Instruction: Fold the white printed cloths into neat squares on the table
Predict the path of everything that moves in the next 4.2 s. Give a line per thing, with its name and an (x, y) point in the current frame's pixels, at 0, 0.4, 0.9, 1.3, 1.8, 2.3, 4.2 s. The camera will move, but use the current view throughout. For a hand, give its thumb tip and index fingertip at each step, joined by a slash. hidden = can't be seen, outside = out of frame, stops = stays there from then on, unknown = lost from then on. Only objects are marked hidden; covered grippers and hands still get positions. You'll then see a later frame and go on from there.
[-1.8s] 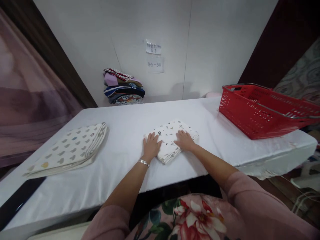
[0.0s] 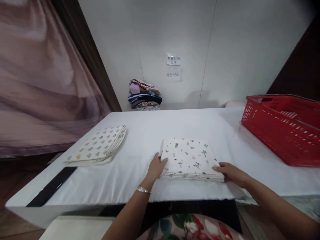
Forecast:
white cloth with plant print: (189, 159) (191, 162) (186, 165) (183, 159) (184, 159) (187, 163) (197, 158)
left hand: (165, 159)/(159, 153) (168, 161)/(161, 155) (163, 155)/(158, 143) (154, 144)/(147, 140) (163, 156)/(164, 159) (165, 160)/(165, 160) (193, 150)/(186, 142)
right hand: (212, 166)/(214, 170) (214, 159)/(216, 152) (190, 149)/(193, 147) (192, 147)/(194, 150) (192, 146)/(190, 152) (195, 149)/(190, 158) unknown

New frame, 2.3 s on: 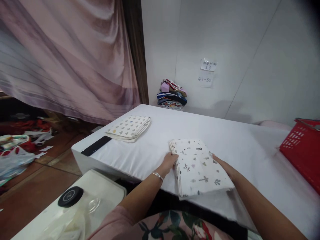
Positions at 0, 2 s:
white cloth with plant print: (199, 167) (212, 165)
left hand: (179, 157)/(178, 156) (210, 155)/(203, 146)

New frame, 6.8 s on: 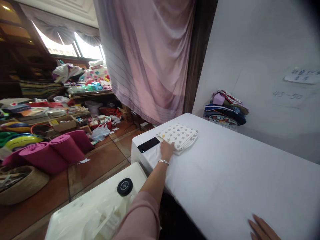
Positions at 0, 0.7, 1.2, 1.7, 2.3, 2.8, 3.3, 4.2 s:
white cloth with mushroom print: (178, 137) (197, 146) (259, 196) (240, 184) (233, 185) (247, 190) (259, 198) (264, 212)
left hand: (173, 143)/(167, 141) (210, 160)/(200, 149) (244, 197)/(245, 190) (222, 166)/(228, 173) (227, 175)/(228, 172) (246, 180)/(249, 182) unknown

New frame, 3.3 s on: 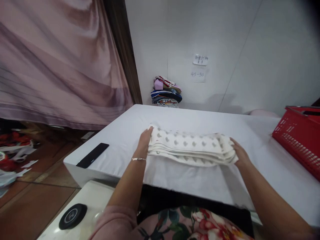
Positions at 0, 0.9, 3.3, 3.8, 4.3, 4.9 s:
white cloth with mushroom print: (191, 147) (193, 153) (200, 141) (207, 92) (197, 138) (199, 142)
right hand: (226, 145)/(225, 138) (233, 175)/(228, 167) (232, 101)/(240, 105) (260, 80)/(261, 80) (226, 171)/(222, 168) (222, 165)/(217, 162)

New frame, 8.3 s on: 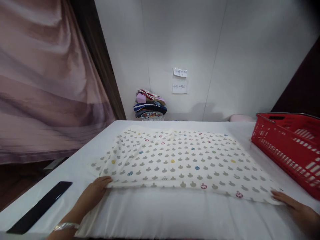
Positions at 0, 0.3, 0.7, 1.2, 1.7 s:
white cloth with mushroom print: (182, 161) (178, 158) (177, 160) stops
left hand: (103, 189)/(112, 182) (123, 176)/(129, 172) (162, 153)/(165, 153) (173, 132)/(173, 131) (173, 131)/(173, 132)
right hand: (283, 205)/(273, 199) (273, 186)/(263, 182) (215, 154)/(211, 155) (197, 133)/(194, 132) (199, 134)/(198, 134)

